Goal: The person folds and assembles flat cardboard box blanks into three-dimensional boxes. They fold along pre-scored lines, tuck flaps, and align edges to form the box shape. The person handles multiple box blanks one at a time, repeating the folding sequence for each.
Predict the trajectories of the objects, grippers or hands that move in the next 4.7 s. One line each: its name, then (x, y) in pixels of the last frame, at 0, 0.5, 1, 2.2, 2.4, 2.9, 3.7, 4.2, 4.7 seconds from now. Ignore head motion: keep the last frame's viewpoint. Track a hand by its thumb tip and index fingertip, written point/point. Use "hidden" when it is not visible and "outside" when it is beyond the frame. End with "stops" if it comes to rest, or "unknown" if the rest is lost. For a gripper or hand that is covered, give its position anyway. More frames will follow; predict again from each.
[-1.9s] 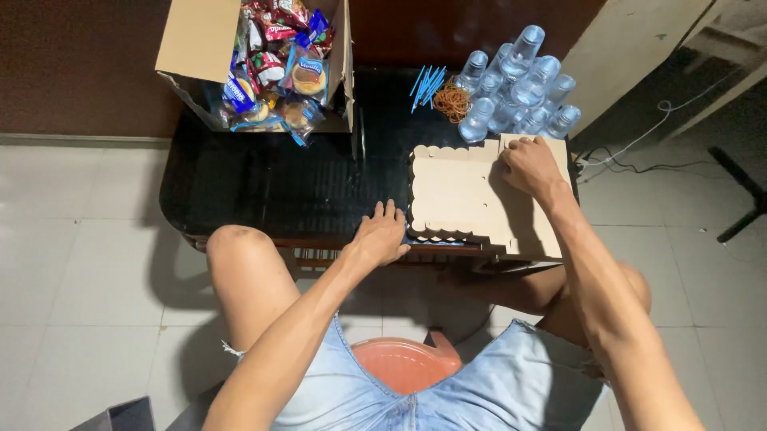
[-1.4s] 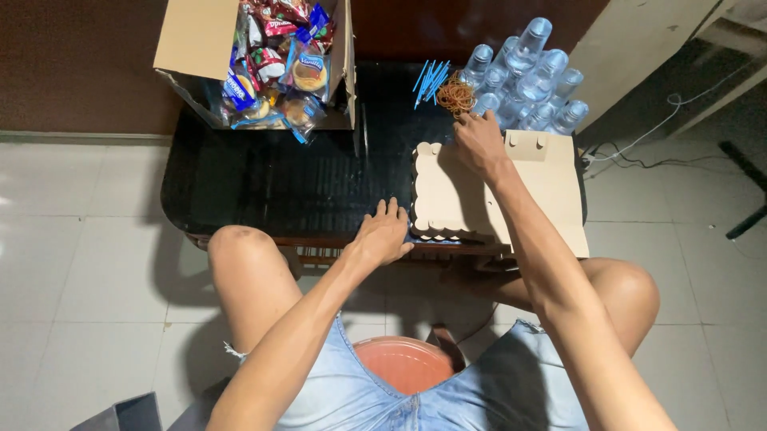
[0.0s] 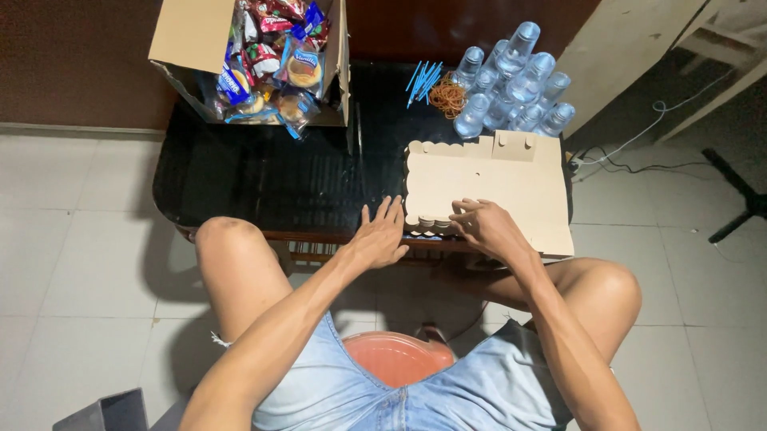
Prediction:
scalloped brown cardboard box blank: (487, 189) (488, 191) (490, 188) (498, 188) (497, 189) (502, 187) (494, 190) stops
left hand: (404, 251)/(400, 212) (409, 252)/(402, 209) (413, 231)/(403, 209) (423, 224)/(423, 210) (423, 224)/(422, 210) (425, 227)/(422, 210) (427, 228)/(428, 215) (429, 227)/(432, 216) (425, 222)/(426, 220)
right hand: (455, 226)/(449, 222) (458, 226)/(456, 222) (459, 218)/(458, 215) (581, 204)/(579, 201) (569, 194)/(576, 203) (569, 188)/(571, 191) (529, 225)/(542, 240) (524, 228)/(525, 235) (507, 218)/(518, 228)

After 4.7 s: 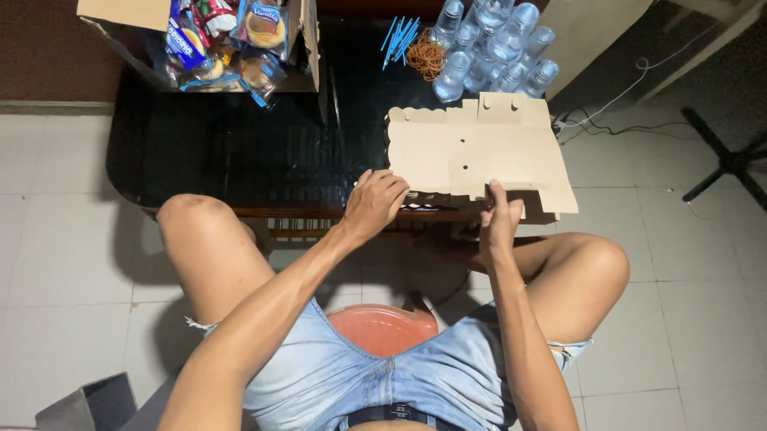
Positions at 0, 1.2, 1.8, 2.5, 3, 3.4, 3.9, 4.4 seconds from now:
scalloped brown cardboard box blank: (477, 152) (475, 157) (474, 153) (489, 139) (525, 116) (379, 163) (301, 167) (302, 172)
left hand: (407, 192)/(407, 190) (395, 185)/(395, 166) (400, 197)/(399, 170) (381, 154)/(388, 152) (384, 146)/(400, 146) (324, 148)/(317, 138) (227, 166)/(214, 149) (223, 160)/(206, 124)
right hand: (491, 184)/(502, 194) (422, 191)/(434, 194) (419, 179)/(431, 185) (458, 172)/(468, 168) (473, 160)/(513, 158) (327, 199)/(348, 179) (373, 204)/(364, 209) (372, 213)/(386, 217)

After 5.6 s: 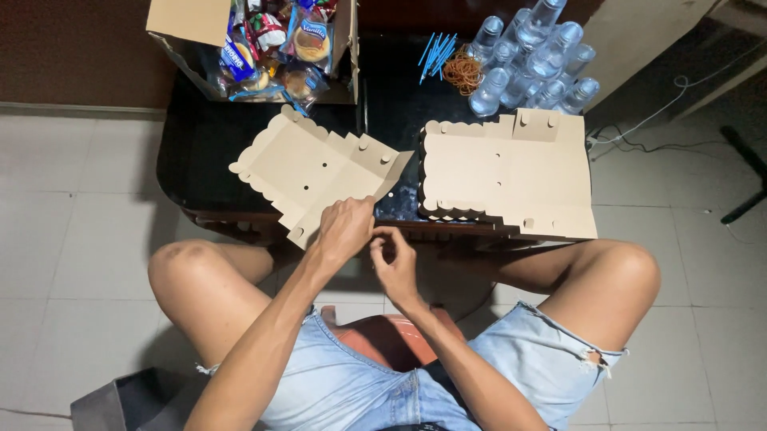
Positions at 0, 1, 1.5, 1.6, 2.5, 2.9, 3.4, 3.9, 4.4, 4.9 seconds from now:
scalloped brown cardboard box blank: (324, 175) (361, 166) (353, 171) (353, 171) (354, 174) (355, 172) (358, 171) stops
left hand: (367, 215)/(367, 215) (348, 221)/(352, 219) (328, 215)/(327, 199) (331, 215)/(328, 196) (340, 255)/(341, 220) (342, 255)/(339, 220) (349, 240)/(358, 205) (368, 262)/(365, 213) (353, 260)/(348, 214) (340, 250)/(319, 211)
right hand: (376, 245)/(373, 231) (389, 220)/(388, 212) (386, 222)/(382, 196) (382, 216)/(379, 196) (362, 235)/(348, 221) (415, 236)/(400, 220) (381, 236)/(367, 217) (382, 235)/(369, 210) (385, 236)/(369, 210) (383, 242)/(369, 209)

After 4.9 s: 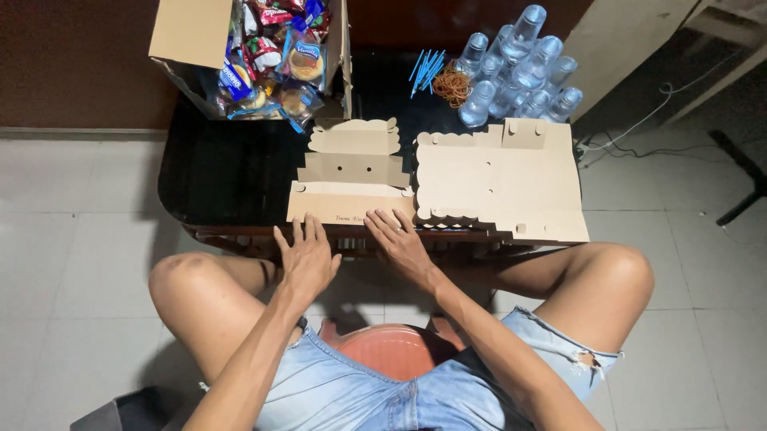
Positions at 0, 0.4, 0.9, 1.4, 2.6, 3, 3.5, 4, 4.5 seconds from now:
scalloped brown cardboard box blank: (352, 177) (351, 177) (352, 177) (350, 177) (344, 185) (331, 180) (344, 194) (348, 193) (351, 186)
left hand: (337, 259)/(316, 222) (365, 266)/(357, 224) (334, 247)/(314, 222) (336, 237)/(335, 197) (314, 219)/(312, 214) (326, 187)/(320, 158) (372, 226)/(359, 187) (376, 221)/(361, 188) (367, 220)/(363, 181)
right hand: (380, 251)/(364, 219) (379, 247)/(364, 219) (378, 248)/(363, 219) (362, 229)/(366, 195) (393, 203)/(367, 213) (385, 216)/(378, 204) (395, 205)/(400, 185) (388, 221)/(402, 190) (367, 244)/(364, 207)

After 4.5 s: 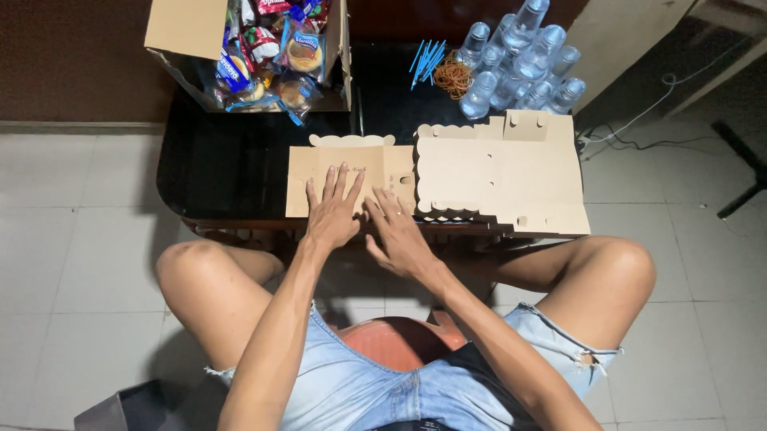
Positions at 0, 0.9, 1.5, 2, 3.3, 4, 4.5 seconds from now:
left hand: (367, 214)/(362, 174) (333, 210)/(300, 172) (326, 209)/(273, 160) (361, 221)/(320, 166) (360, 212)/(323, 171) (333, 200)/(275, 163) (362, 219)/(317, 172)

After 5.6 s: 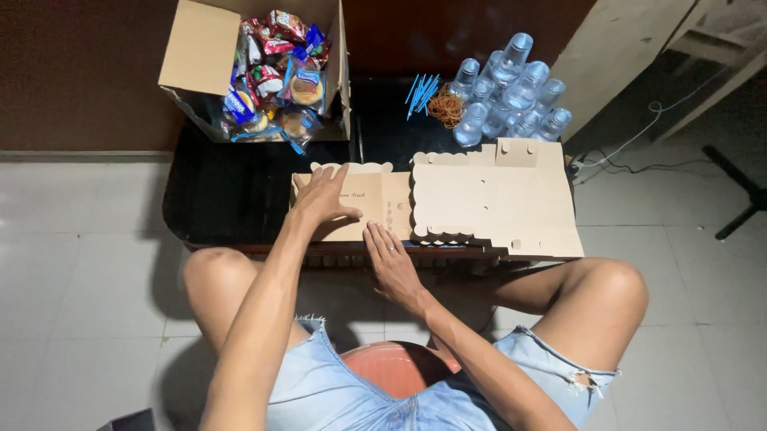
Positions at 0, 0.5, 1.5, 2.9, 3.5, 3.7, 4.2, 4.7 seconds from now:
scalloped brown cardboard box blank: (352, 204) (351, 203) (349, 197) (352, 224) stops
left hand: (363, 217)/(347, 165) (367, 220)/(348, 175) (333, 243)/(336, 229) (364, 265)/(356, 226) (368, 237)/(356, 203) (364, 234)/(353, 211) (350, 205)/(349, 188) (339, 220)/(343, 185)
right hand: (375, 283)/(365, 231) (378, 284)/(366, 230) (367, 283)/(373, 276) (375, 161)/(378, 144) (388, 193)/(371, 165) (374, 215)/(361, 182) (370, 222)/(362, 197) (320, 210)/(336, 180)

